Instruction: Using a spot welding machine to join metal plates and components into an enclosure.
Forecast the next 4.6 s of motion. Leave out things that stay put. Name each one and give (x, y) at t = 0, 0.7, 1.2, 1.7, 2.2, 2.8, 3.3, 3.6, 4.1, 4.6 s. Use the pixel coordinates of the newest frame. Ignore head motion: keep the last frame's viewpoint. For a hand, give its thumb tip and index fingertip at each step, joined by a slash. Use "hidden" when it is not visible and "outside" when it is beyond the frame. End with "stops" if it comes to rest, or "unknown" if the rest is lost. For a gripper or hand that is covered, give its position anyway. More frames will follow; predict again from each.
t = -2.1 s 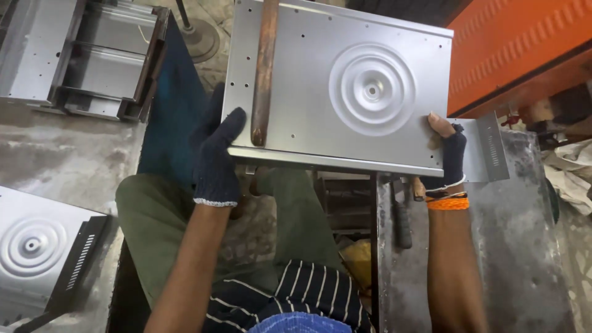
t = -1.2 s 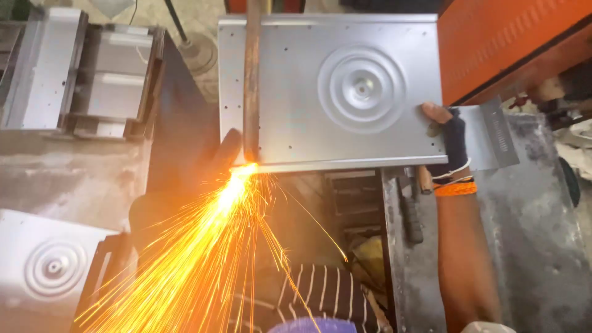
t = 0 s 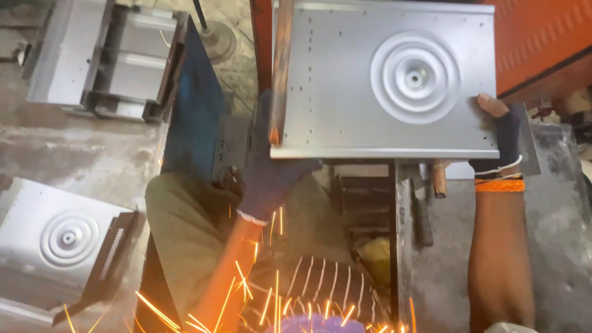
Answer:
steel enclosure with embossed rings: (384, 81) (321, 77) (254, 80) (229, 70) (208, 74) (207, 71) (206, 73) (184, 79) (181, 75) (178, 77)
left hand: (317, 164)/(269, 105) (258, 160)/(209, 103) (197, 167)/(146, 117) (157, 138)/(122, 96) (108, 130)/(77, 91) (114, 132)/(77, 92) (112, 128)/(71, 88) (89, 141)/(49, 98) (81, 135)/(41, 92) (77, 134)/(38, 90)
right hand: (483, 97)/(470, 84) (426, 86)/(419, 97) (366, 92)/(356, 95) (334, 101)/(325, 97) (316, 95)/(305, 83) (316, 95)/(304, 87) (312, 98)/(303, 90) (298, 98)/(290, 87) (290, 95)/(288, 87) (293, 95)/(286, 81)

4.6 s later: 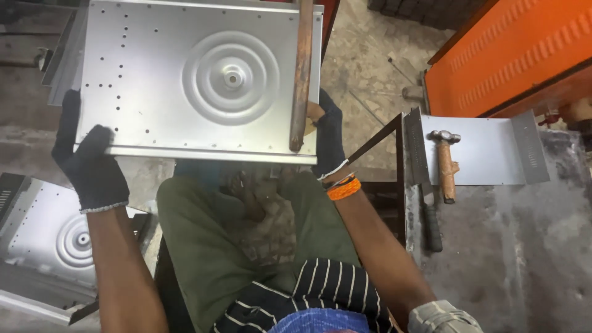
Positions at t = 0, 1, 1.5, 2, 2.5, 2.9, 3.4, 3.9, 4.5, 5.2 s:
steel enclosure with embossed rings: (201, 81) (330, 119) (310, 142) (328, 146) (335, 141) (338, 141) (334, 124) (334, 124) (341, 154) (344, 203)
left hand: (105, 134)/(72, 93) (243, 142)/(247, 137) (251, 111)/(246, 108) (263, 90)/(269, 106) (276, 98)/(283, 101) (275, 98)/(279, 103) (265, 74)/(271, 84) (273, 93)/(270, 109) (264, 112)/(270, 115) (207, 144)/(230, 129)
right hand: (309, 99)/(301, 86) (378, 178)/(378, 161) (416, 117)/(438, 95) (314, 106)/(330, 125) (324, 103)/(347, 122) (327, 105)/(349, 120) (322, 82)/(344, 103) (322, 84)/(341, 95) (324, 118)/(347, 134) (333, 159)/(351, 185)

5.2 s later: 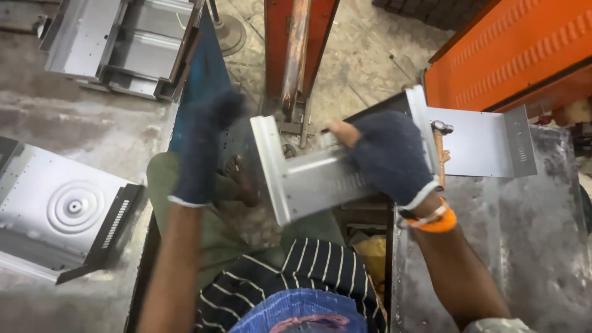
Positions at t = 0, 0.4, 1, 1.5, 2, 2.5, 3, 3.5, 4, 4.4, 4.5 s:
steel enclosure with embossed rings: (338, 171) (279, 181) (224, 81) (228, 67) (232, 63) (241, 60) (251, 36) (249, 40) (243, 51) (253, 106) (274, 134)
left hand: (209, 108)/(233, 97) (167, 156)/(181, 174) (280, 83)/(259, 94) (279, 65)/(255, 86) (282, 65)/(258, 87) (287, 67)/(262, 89) (294, 47)/(274, 60) (294, 57)/(275, 69) (292, 62)/(273, 82) (288, 99)/(271, 126) (308, 118)/(293, 147)
right hand: (330, 127)/(346, 156) (415, 152)/(385, 152) (315, 73)/(310, 97) (314, 60)/(300, 71) (317, 58)/(308, 79) (322, 61)/(312, 77) (332, 38)/(324, 56) (328, 51)/(323, 68) (328, 55)/(323, 80) (336, 82)/(315, 96) (343, 104)/(345, 127)

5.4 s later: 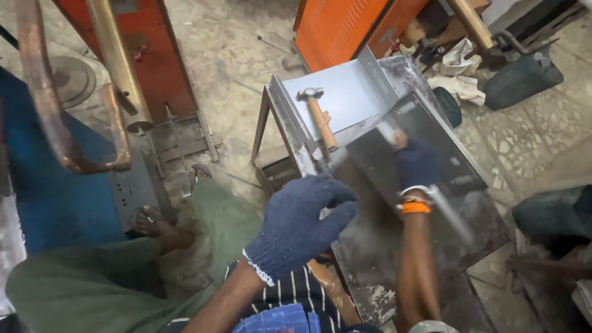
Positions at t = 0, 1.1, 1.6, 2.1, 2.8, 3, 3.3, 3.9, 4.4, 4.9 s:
steel enclosure with embossed rings: (421, 176) (382, 167) stops
embossed steel panel with vented ends: hidden outside outside outside outside outside (90, 154) (155, 122) (196, 126) (47, 151)
narrow flanged steel side plate: outside outside outside outside outside outside outside outside outside (79, 250)
left hand: (353, 206)/(351, 200) outside outside outside (180, 235)/(189, 214) (148, 248)/(159, 238) (110, 252)/(116, 238) outside outside outside
right hand: (390, 135)/(404, 151) outside/(67, 315) outside outside (217, 224)/(198, 204) (183, 236)/(172, 221) (177, 256)/(171, 245) (193, 225)/(185, 222) (230, 220)/(223, 214) (167, 238)/(166, 227)

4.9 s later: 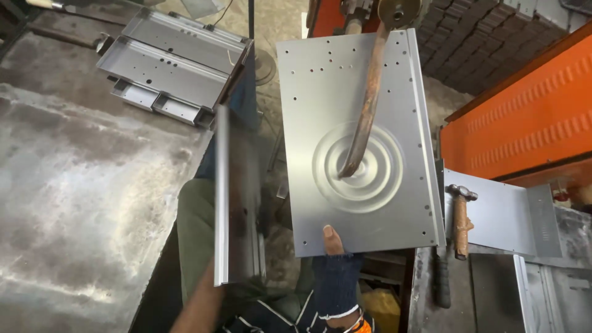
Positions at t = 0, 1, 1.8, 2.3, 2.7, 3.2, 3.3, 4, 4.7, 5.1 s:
embossed steel panel with vented ends: (356, 146) (343, 150) (341, 138) (337, 138) (342, 130) (393, 87) (391, 87) (353, 129) (353, 140) (401, 137)
narrow flanged steel side plate: (237, 196) (270, 176) (278, 142) (289, 148) (322, 133) (352, 83) (350, 83) (303, 147) (341, 190) (396, 206)
left hand: (194, 153)/(203, 144) (250, 165)/(275, 175) (257, 151)/(278, 149) (292, 188)/(301, 176) (304, 167)/(307, 138) (338, 106)/(324, 67) (338, 106)/(323, 69) (321, 191)/(333, 182) (286, 155)/(238, 130) (300, 129)/(301, 109)
right hand: (322, 238)/(324, 228) (342, 247)/(334, 235) (336, 226)/(332, 211) (388, 237)/(364, 217) (414, 196)/(404, 183) (438, 155)/(427, 150) (438, 150)/(426, 147) (449, 137)/(432, 147) (421, 199)/(410, 181) (465, 175)/(458, 168)

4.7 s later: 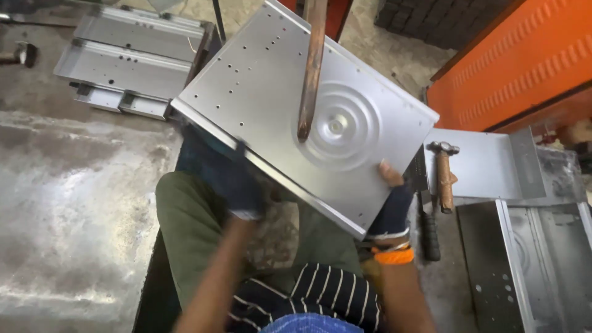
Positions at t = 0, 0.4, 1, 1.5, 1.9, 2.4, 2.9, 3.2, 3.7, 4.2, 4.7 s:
embossed steel panel with vented ends: (307, 116) (357, 105) (368, 82) (377, 74) (386, 79) (358, 87) (340, 83) (315, 83) (264, 90) (247, 75) (221, 75)
narrow flanged steel side plate: (266, 168) (337, 179) (363, 154) (376, 146) (385, 149) (357, 158) (337, 154) (313, 154) (258, 162) (238, 146) (212, 149)
left hand: (241, 141)/(187, 123) (248, 113)/(250, 91) (271, 111)/(261, 89) (275, 115)/(263, 90) (328, 154)/(277, 92) (303, 158)/(254, 95) (275, 152)/(232, 104) (252, 158)/(210, 107) (203, 161)/(168, 117) (171, 147)/(144, 110) (143, 150)/(115, 110)
right hand: (384, 165)/(374, 148) (430, 134)/(424, 128) (462, 90)/(454, 95) (468, 83)/(456, 90) (480, 86)/(472, 89) (464, 86)/(453, 88) (438, 78)/(418, 83) (410, 77)/(385, 76) (368, 90)/(355, 88) (344, 78)/(329, 72) (322, 87)/(312, 77)

